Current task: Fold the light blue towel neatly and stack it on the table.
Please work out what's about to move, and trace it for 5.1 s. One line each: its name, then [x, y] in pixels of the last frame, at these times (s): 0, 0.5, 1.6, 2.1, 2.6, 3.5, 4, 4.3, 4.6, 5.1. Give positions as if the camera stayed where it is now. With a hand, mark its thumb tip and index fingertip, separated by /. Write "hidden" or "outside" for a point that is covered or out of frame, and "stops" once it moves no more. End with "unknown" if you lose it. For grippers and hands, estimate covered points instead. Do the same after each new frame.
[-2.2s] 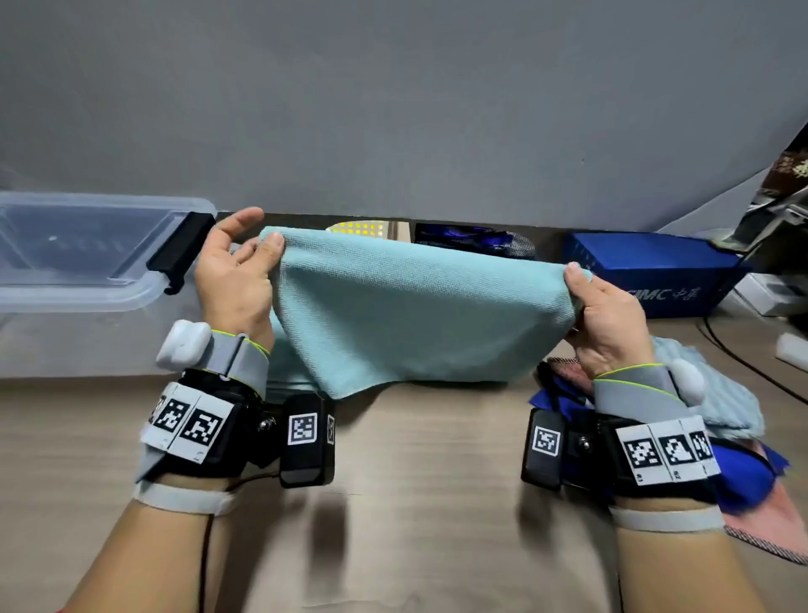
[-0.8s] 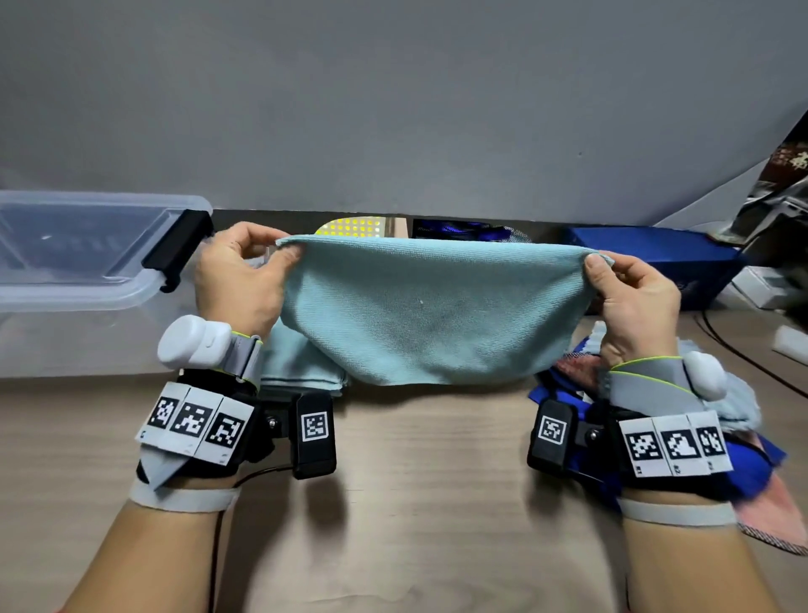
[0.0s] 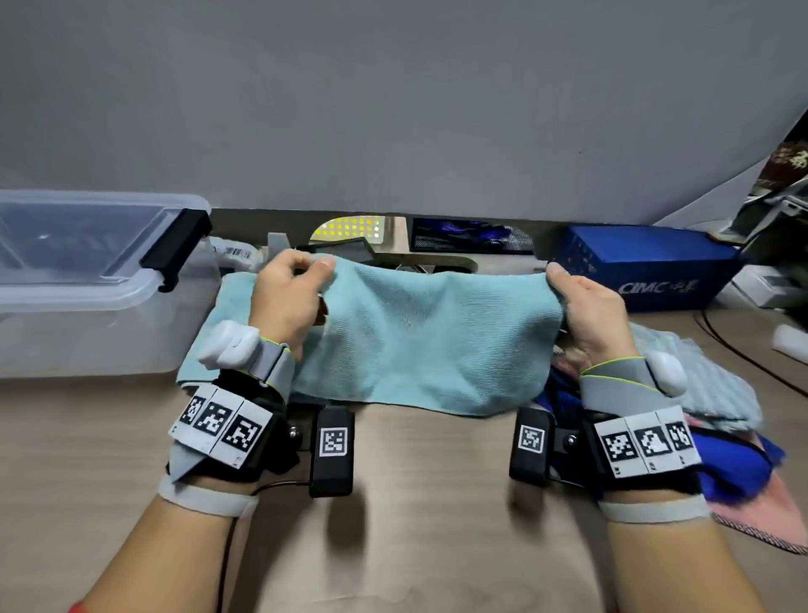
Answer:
light blue towel: [432, 336] [417, 367] [408, 332] [434, 327] [445, 332] [416, 347] [433, 329] [432, 317] [385, 320] [257, 292]
left hand: [330, 256]/[325, 268] [410, 269]/[413, 285] [379, 255]/[379, 258] [422, 315]/[407, 274] [413, 302]/[396, 286] [372, 293]/[352, 283] [413, 290]/[413, 277] [395, 285]/[395, 263] [357, 265]/[363, 244] [258, 265]/[219, 255]
right hand: [542, 266]/[543, 289] [419, 289]/[418, 292] [450, 286]/[451, 268] [487, 258]/[480, 251] [482, 267]/[475, 257] [474, 288]/[480, 280] [500, 244]/[502, 249] [504, 242]/[502, 237] [428, 303]/[422, 297] [325, 287]/[320, 282]

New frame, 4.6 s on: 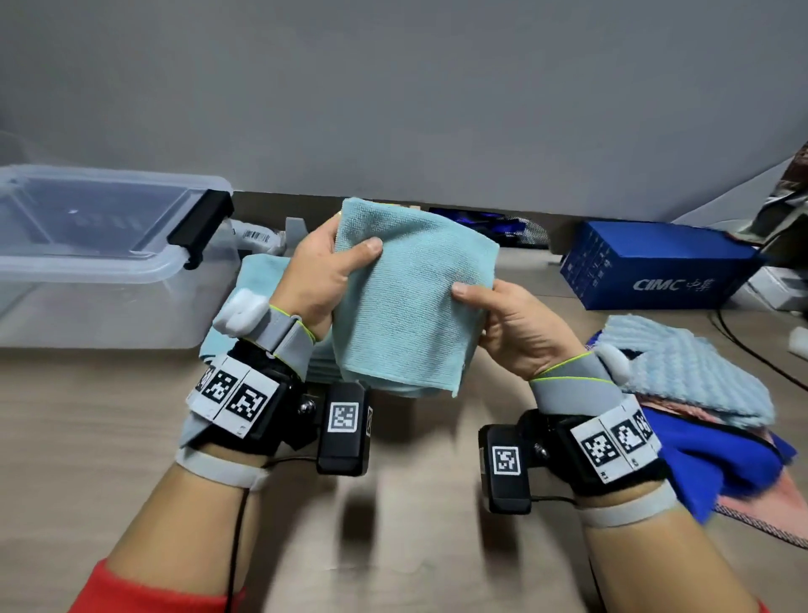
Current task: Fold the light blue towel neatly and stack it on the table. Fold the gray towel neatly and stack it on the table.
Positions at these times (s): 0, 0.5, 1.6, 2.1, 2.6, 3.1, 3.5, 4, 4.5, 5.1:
light blue towel: [412, 298] [283, 272] [285, 305] [286, 295] stops
gray-blue zigzag knit towel: [684, 370] [684, 370] [684, 370] [684, 370] [653, 357] [595, 293] [470, 326] [440, 326] [483, 314] [454, 299]
left hand: [378, 250]/[384, 229] [279, 248]/[240, 237] [297, 284]/[296, 273] [331, 290]/[321, 278] [493, 341]/[491, 339] [524, 323]/[517, 308] [456, 303]/[452, 282] [429, 276]/[429, 231] [436, 299]/[442, 290] [382, 226]/[385, 222]
right hand: [447, 289]/[439, 284] [343, 272]/[337, 267] [305, 327]/[318, 274] [385, 307]/[377, 312] [636, 362]/[670, 367] [610, 237]/[613, 237] [481, 282]/[496, 283] [455, 301]/[449, 291] [522, 249]/[505, 252] [515, 269]/[505, 266]

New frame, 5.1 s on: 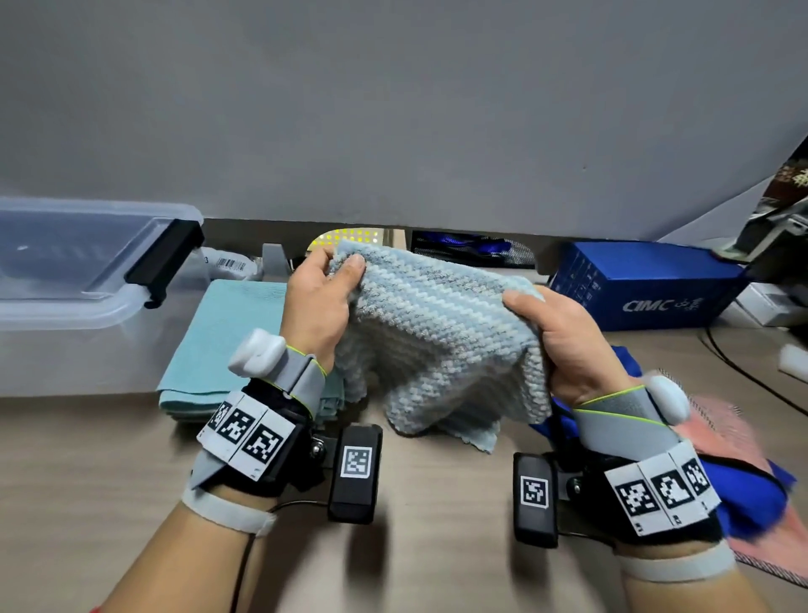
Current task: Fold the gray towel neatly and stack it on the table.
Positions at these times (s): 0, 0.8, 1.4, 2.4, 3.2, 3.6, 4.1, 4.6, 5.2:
gray-blue zigzag knit towel: [439, 339] [408, 320] [445, 317] [482, 335] [475, 320] [462, 325] [466, 321] [472, 350] [459, 386]
left hand: [361, 256]/[365, 253] [392, 284]/[390, 278] [348, 260]/[326, 223] [388, 315]/[374, 244] [359, 264]/[357, 258] [354, 264]/[349, 257] [355, 265]/[349, 262] [375, 273]/[356, 288] [426, 267]/[458, 302]
right hand: [503, 299]/[493, 294] [437, 336]/[442, 342] [563, 275]/[564, 280] [594, 285]/[594, 259] [592, 292]/[591, 283] [565, 315]/[570, 285] [584, 289]/[584, 286] [558, 293]/[558, 304] [451, 326]/[455, 306]

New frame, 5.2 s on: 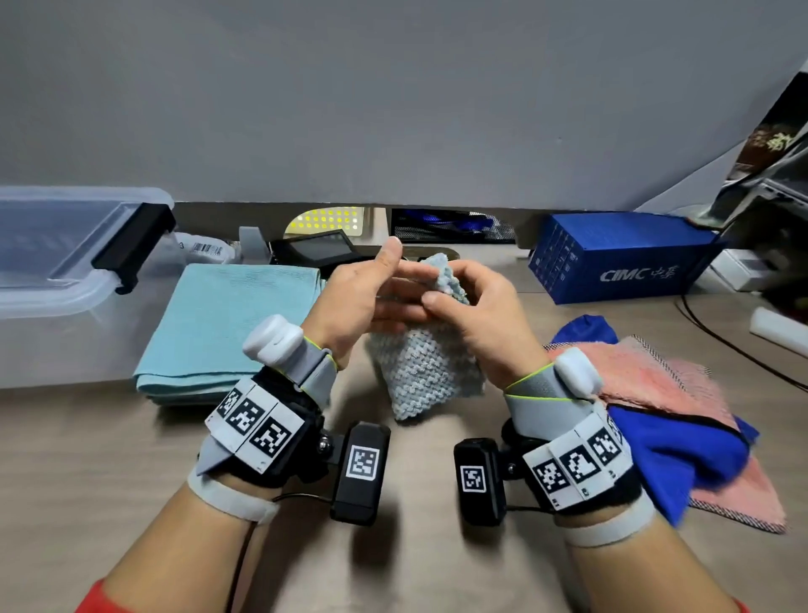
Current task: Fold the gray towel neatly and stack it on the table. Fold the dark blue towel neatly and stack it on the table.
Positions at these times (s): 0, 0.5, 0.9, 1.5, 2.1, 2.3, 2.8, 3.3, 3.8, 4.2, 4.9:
gray-blue zigzag knit towel: [427, 354] [446, 318] [413, 341] [412, 355] [361, 381] stops
dark blue towel with black trim: [675, 452] [675, 452] [675, 452] [675, 452] [675, 452] [701, 545] [792, 474] [559, 461] [372, 425] [405, 335] [365, 366]
left hand: [397, 241]/[432, 275] [428, 308]/[420, 290] [401, 303]/[374, 288] [415, 342]/[405, 316] [416, 352]/[425, 321] [510, 376]/[514, 358] [593, 412]/[570, 371] [456, 211]/[464, 231] [353, 397]/[353, 372] [335, 265]/[338, 264] [421, 316]/[416, 308]
right hand: [426, 300]/[430, 280] [480, 276]/[466, 252] [431, 333]/[429, 323] [429, 334]/[438, 317] [567, 332]/[564, 325] [562, 411]/[573, 408] [593, 308]/[605, 318] [509, 345]/[488, 333] [493, 256]/[476, 256] [526, 242]/[503, 232] [415, 298]/[416, 293]

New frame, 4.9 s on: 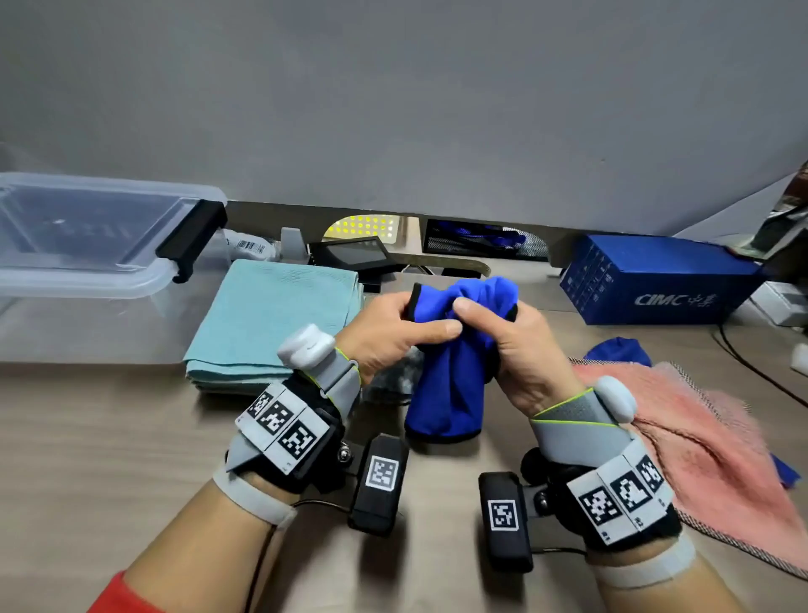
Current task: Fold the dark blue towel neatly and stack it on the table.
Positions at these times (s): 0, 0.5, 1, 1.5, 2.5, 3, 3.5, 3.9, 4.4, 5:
dark blue towel with black trim: [452, 360] [469, 310] [473, 305] [477, 299] [485, 340] [480, 352] [490, 331] [444, 326] [429, 319] [424, 341]
left hand: [460, 325]/[455, 316] [358, 238]/[356, 239] [347, 253]/[333, 224] [357, 256]/[349, 235] [382, 265]/[370, 285] [431, 250]/[459, 287] [449, 309]/[447, 287] [402, 267]/[415, 270] [414, 327]/[385, 280] [442, 352]/[438, 313]
right hand: [456, 306]/[455, 302] [574, 275]/[558, 280] [598, 269]/[607, 253] [588, 292]/[594, 263] [560, 287]/[563, 300] [453, 296]/[451, 290] [523, 272]/[506, 250] [461, 331]/[453, 324] [460, 323]/[450, 306] [451, 363]/[440, 353]

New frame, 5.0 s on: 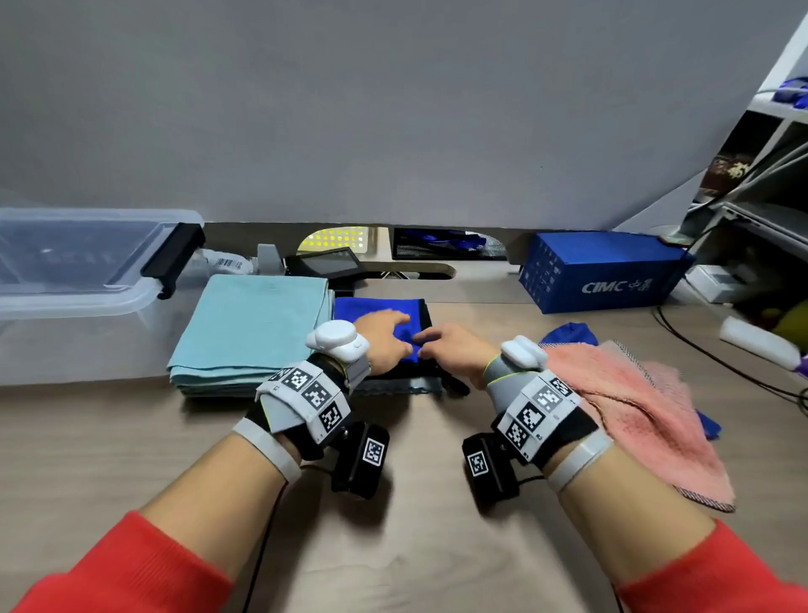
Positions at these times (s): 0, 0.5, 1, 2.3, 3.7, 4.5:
dark blue towel with black trim: [385, 331] [372, 343] stops
plain dark blue towel: [571, 335] [571, 335] [556, 378] [403, 323] [394, 346] [374, 355]
pink towel: [644, 411] [586, 390] [610, 405] [647, 411] stops
left hand: [410, 345]/[405, 311] [488, 356]/[478, 345] [542, 359]/[536, 362] [332, 177]/[332, 201] [318, 281]/[313, 294] [297, 288]/[291, 249]
right hand: [419, 355]/[410, 347] [527, 363]/[562, 362] [597, 381]/[591, 372] [425, 314]/[419, 312] [472, 290]/[467, 297] [470, 331]/[457, 306]

